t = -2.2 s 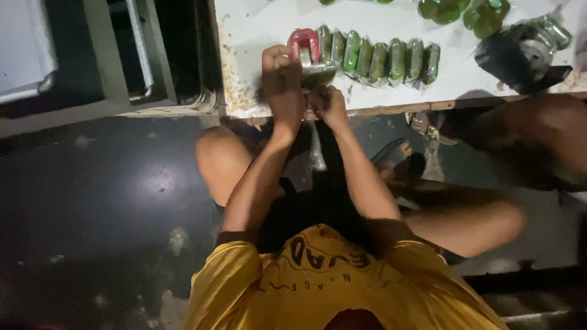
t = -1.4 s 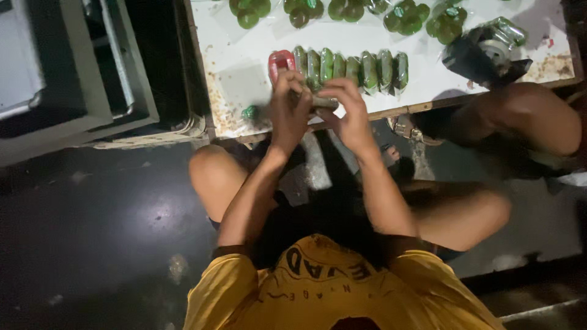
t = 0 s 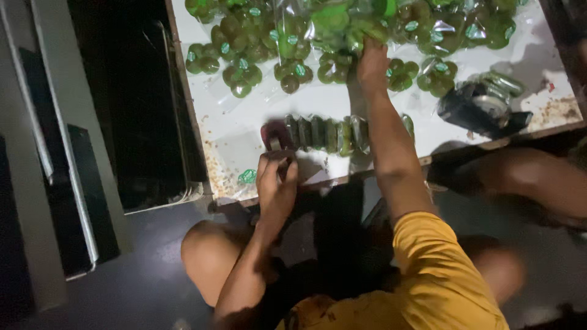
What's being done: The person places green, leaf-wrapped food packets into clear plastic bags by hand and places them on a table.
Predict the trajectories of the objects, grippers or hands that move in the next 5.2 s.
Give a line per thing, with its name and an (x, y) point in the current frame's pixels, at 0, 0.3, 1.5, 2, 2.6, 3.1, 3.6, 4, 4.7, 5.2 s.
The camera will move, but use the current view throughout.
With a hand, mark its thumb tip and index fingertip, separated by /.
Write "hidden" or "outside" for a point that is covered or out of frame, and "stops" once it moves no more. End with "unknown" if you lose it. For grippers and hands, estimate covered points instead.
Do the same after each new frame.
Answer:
bagged green food packet: (365, 32) (315, 116) (300, 187) (301, 190) (294, 183) (297, 179) (280, 164) (271, 176) (294, 175) (413, 92)
left hand: (295, 165)/(290, 155) (287, 152)/(281, 139) (288, 155)/(296, 156) (303, 165)/(306, 159) (294, 166)/(288, 155) (286, 162)/(283, 154) (260, 162)/(255, 153) (257, 160)/(251, 150) (282, 164)/(278, 154) (302, 171)/(298, 154)
right hand: (366, 54)/(366, 34) (336, 122)/(337, 109) (316, 164)/(314, 161) (309, 161)/(317, 156) (303, 169)/(304, 163) (307, 160)/(308, 163) (315, 142)/(303, 142) (287, 180)/(288, 172) (299, 174)/(305, 160) (400, 110)/(426, 92)

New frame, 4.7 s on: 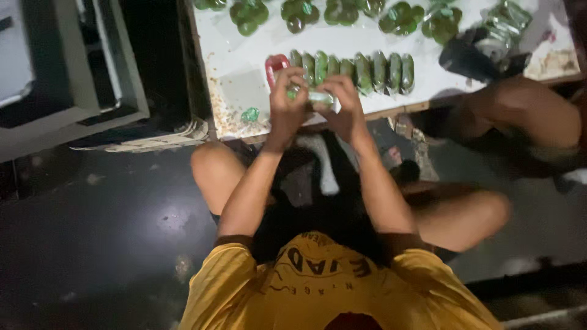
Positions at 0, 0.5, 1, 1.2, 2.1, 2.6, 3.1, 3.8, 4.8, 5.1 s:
bagged green food packet: (314, 97) (431, 39) hidden hidden (427, 65) stops
bagged green food packet: (401, 19) (401, 19) (401, 19) (410, 20) (327, 77) (301, 83) (296, 47) (323, 121) (327, 113) (325, 111)
left hand: (304, 86)/(301, 75) (321, 96)/(319, 76) (322, 89)/(321, 81) (325, 89)/(323, 81) (300, 68)/(308, 57) (263, 47)/(278, 37) (320, 84)/(320, 69) (324, 118)/(327, 108) (321, 87)/(332, 97) (314, 88)/(330, 91)
right hand: (317, 101)/(324, 86) (414, 58)/(441, 40) (417, 25)/(426, 26) (417, 7)/(423, 15) (378, 71)/(377, 66) (341, 115)/(328, 91) (345, 102)/(317, 71) (349, 80)/(349, 72) (354, 73)/(349, 89) (341, 85)/(335, 86)

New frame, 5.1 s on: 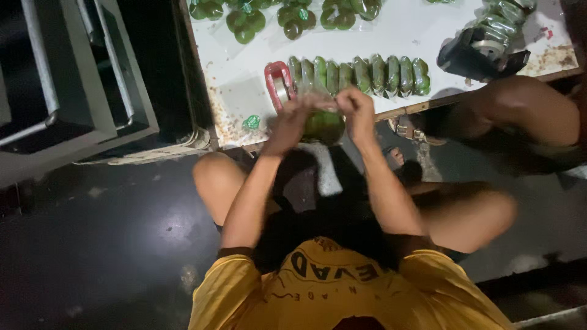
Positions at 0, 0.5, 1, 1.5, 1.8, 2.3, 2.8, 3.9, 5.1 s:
bagged green food packet: (323, 124) (316, 123) (316, 123) (321, 115) (314, 106) (307, 103) (290, 97) (403, 62) (446, 64)
bagged green food packet: (338, 15) (338, 15) (338, 15) (338, 15) (338, 15) (338, 15) (338, 15) (338, 15) (323, 60)
left hand: (311, 101)/(328, 103) (307, 93)/(312, 88) (317, 97)/(319, 91) (316, 96)/(309, 82) (309, 92)/(306, 85) (289, 90)/(286, 83) (275, 89)/(266, 80) (342, 115)/(341, 100) (332, 95)/(311, 66)
right hand: (339, 96)/(333, 98) (329, 107)/(327, 106) (323, 95)/(325, 99) (324, 90)/(321, 87) (319, 94)/(318, 92) (328, 89)/(326, 90) (302, 128)/(304, 128) (401, 71)/(432, 61) (364, 64)/(336, 65)

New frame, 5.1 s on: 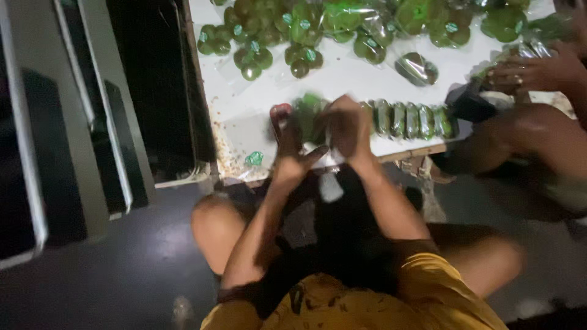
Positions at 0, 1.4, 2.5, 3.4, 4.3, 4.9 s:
bagged green food packet: (314, 117) (313, 187) (314, 170) (315, 168) (306, 153) (285, 129)
left hand: (323, 147)/(302, 120) (323, 174)/(331, 156) (299, 133)/(309, 138) (317, 146)/(309, 130) (296, 129)/(289, 134) (268, 124)/(259, 117)
right hand: (353, 121)/(326, 121) (323, 158)/(315, 150) (332, 150)/(327, 148) (329, 139)/(326, 135) (311, 126)/(319, 138) (305, 136)/(294, 140)

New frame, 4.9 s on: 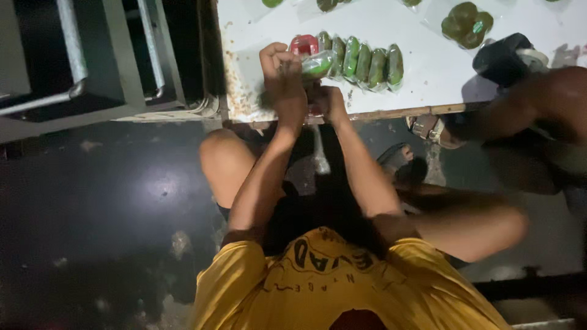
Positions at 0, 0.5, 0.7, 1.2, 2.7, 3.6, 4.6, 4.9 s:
bagged green food packet: (315, 66) (322, 78) (334, 86) (341, 70) hidden hidden hidden hidden
bagged green food packet: hidden hidden hidden hidden (341, 102) (343, 112) (339, 115) (341, 102)
left hand: (295, 59)/(285, 50) (302, 71)/(297, 61) (321, 78)/(317, 65) (332, 75)/(334, 69) (347, 95)/(352, 68) (337, 78)/(353, 91) (344, 82)/(342, 71) (341, 83)/(342, 82)
right hand: (321, 86)/(308, 90) (342, 100)/(343, 92) (332, 91)/(337, 77) (353, 81)/(361, 63) (354, 66)/(361, 48) (356, 76)/(343, 86) (351, 78)/(352, 81) (348, 80)/(346, 81)

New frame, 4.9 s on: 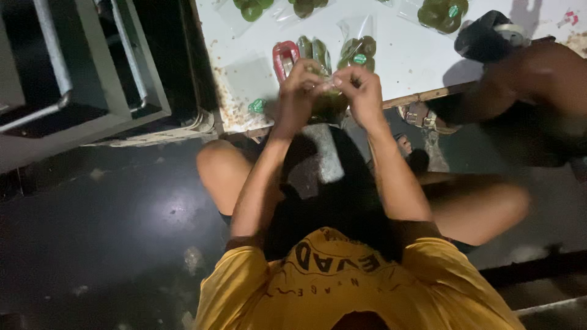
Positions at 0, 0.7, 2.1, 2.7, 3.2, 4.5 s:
bagged green food packet: (327, 103) (313, 93) (327, 71) (335, 46) stops
bagged green food packet: (358, 54) (358, 54) (358, 54) (362, 59) (343, 73) (331, 110)
left hand: (328, 83)/(329, 83) (302, 70)/(301, 68) (335, 81)/(336, 67) (310, 68)/(304, 59) (332, 77)/(327, 64) (339, 80)/(337, 67)
right hand: (336, 79)/(334, 81) (322, 73)/(329, 79) (347, 79)/(343, 67) (372, 40)/(395, 42) (363, 76)/(375, 58) (352, 90)/(346, 91)

